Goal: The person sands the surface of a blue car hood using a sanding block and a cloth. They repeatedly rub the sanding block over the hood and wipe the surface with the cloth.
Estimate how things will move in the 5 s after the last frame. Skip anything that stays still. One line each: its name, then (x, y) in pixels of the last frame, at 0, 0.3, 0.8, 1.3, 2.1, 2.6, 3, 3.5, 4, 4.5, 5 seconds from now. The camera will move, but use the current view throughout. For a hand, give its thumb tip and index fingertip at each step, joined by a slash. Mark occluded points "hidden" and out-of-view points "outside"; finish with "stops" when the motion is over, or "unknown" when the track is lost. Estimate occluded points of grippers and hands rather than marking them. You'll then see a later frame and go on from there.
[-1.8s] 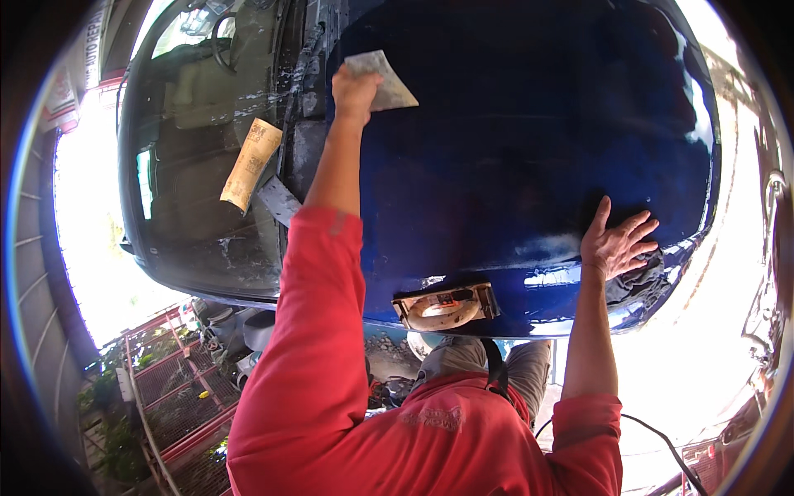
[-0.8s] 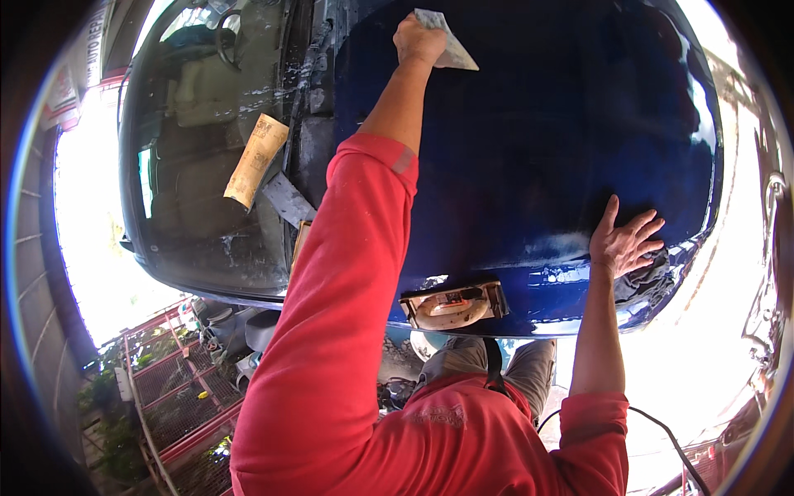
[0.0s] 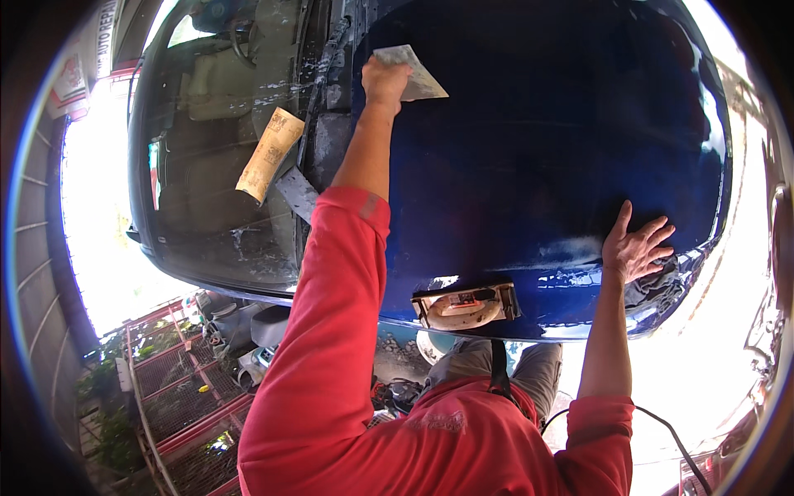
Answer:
flat grey sanding sheet: (414, 74) (418, 70) (422, 75) (437, 60) (481, 45) (411, 65) (404, 64) (435, 48) (451, 43) (404, 51) (404, 47)
left hand: (408, 69)/(397, 56) (411, 68)/(403, 56) (415, 68)/(402, 55) (424, 53)/(416, 40) (454, 43)/(444, 31) (414, 52)/(408, 36) (416, 47)/(409, 34) (417, 46)/(410, 33) (431, 29)/(425, 20) (418, 37)/(414, 26) (402, 42)/(396, 33)

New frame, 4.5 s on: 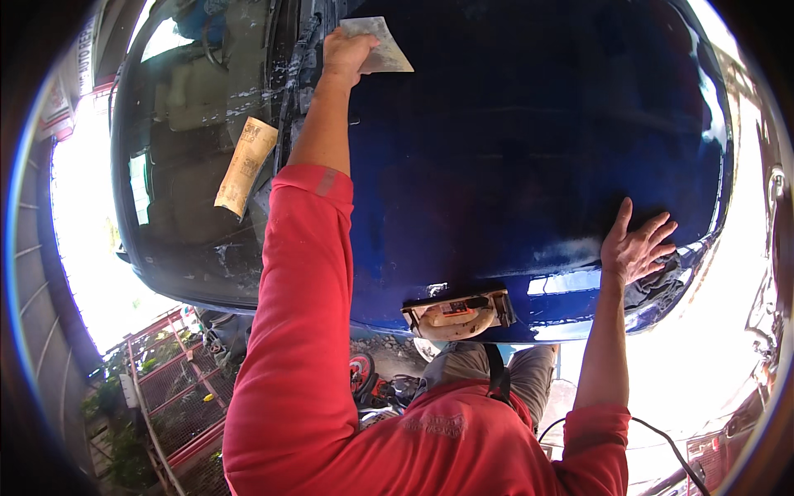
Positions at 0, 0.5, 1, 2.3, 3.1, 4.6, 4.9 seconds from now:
flat grey sanding sheet: (378, 46) (378, 41) (452, 33) (448, 24) (592, 70) (402, 366) (417, 359)
left hand: (392, 30)/(388, 18) (375, 36)/(369, 27) (432, 10)/(436, 1) (422, 9)/outside (593, 70)/(587, 52) (394, 369)/(393, 358) (410, 358)/(412, 349)

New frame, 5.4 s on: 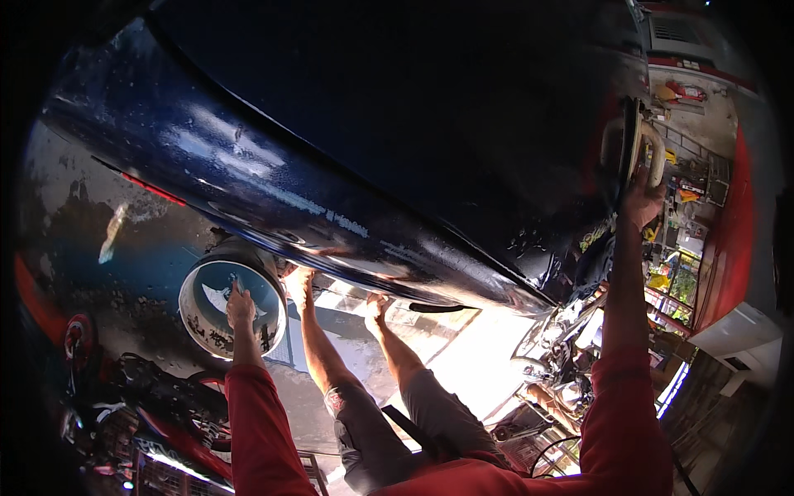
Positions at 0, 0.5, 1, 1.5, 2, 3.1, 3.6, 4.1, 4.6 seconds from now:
flat grey sanding sheet: (233, 288) (234, 356) (287, 33) outside outside (446, 52) outside (486, 44) (547, 128)
left hand: (245, 289)/(236, 284) (222, 353)/(219, 346) (323, 38)/outside outside outside (450, 28)/outside outside (496, 34)/(489, 7) (554, 128)/(546, 89)
right hand: (642, 163)/(650, 177) (631, 198)/(651, 192) (604, 203)/(613, 210) (600, 204)/(612, 211) (600, 204)/(609, 209) (598, 203)/(608, 209) (599, 203)/(612, 211) stops

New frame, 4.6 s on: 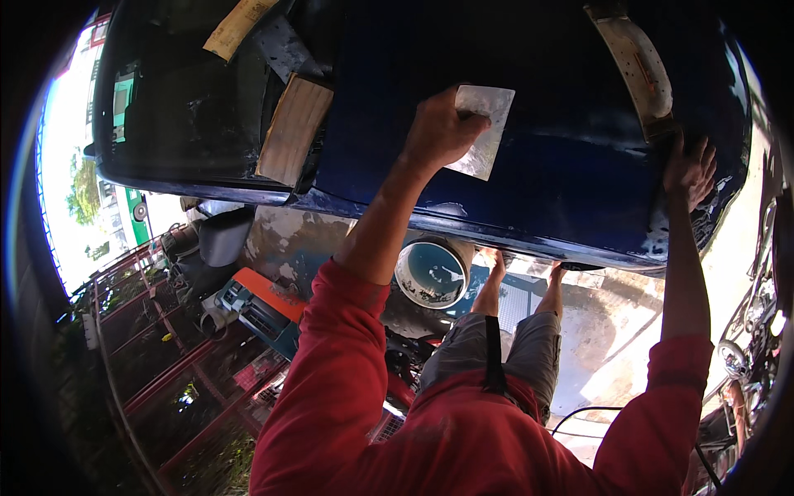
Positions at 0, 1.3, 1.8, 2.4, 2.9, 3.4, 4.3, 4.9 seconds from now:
flat grey sanding sheet: (479, 130) (446, 209) (447, 170) (449, 164) (448, 164) (471, 163) (470, 164) (456, 151)
left hand: (478, 130)/(468, 105) (430, 200)/(407, 193) (441, 183)/(417, 175) (435, 165)/(416, 158) (437, 162)/(416, 156) (461, 165)/(437, 156) (448, 160)/(430, 155) (442, 152)/(425, 147)

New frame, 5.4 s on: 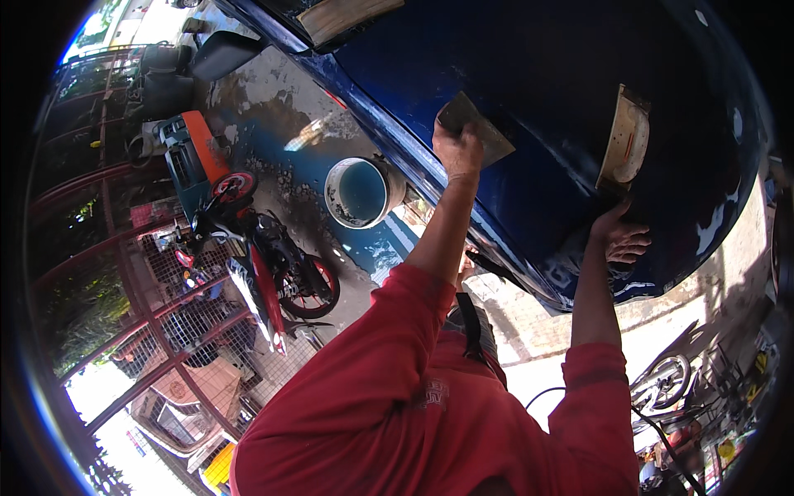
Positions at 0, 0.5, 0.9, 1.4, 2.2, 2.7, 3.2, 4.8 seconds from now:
flat grey sanding sheet: (476, 130) (464, 100) (456, 112) (451, 92) (421, 166) (400, 135) (413, 122) (429, 108)
left hand: (466, 111)/(454, 97) (452, 101)/(442, 87) (444, 94)/(432, 81) (440, 92)/(430, 77) (407, 162)/(414, 151) (389, 125)/(394, 118) (399, 110)/(402, 105) (420, 100)/(421, 98)
right hand: (627, 199)/(652, 230) (627, 199)/(651, 230) (628, 200)/(651, 231) (628, 199)/(651, 230) (603, 234)/(618, 227) (414, 131)/(420, 132) (421, 117)/(422, 121) (441, 105)/(437, 112)

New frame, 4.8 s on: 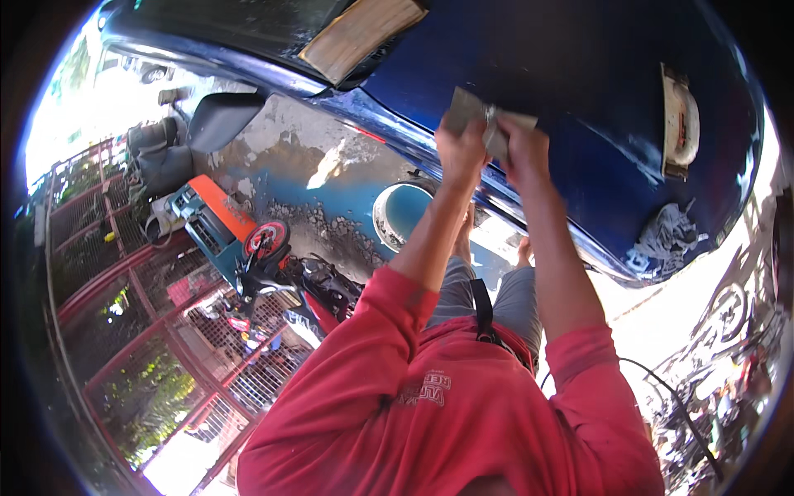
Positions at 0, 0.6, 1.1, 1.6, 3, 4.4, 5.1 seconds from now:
flat grey sanding sheet: (489, 123) (434, 133) (419, 116) (419, 101) (423, 117) (438, 121) (427, 83)
left hand: (481, 117)/(479, 114) (420, 130)/(419, 122) (409, 119)/(407, 111) (406, 100)/(407, 94) (407, 112)/(410, 114) (423, 115)/(424, 115) (418, 91)/(420, 92)
right hand: (497, 116)/(494, 124) (437, 121)/(440, 120) (427, 112)/(429, 108) (427, 89)/(430, 90) (429, 111)/(434, 109) (449, 109)/(452, 110) (436, 84)/(444, 81)

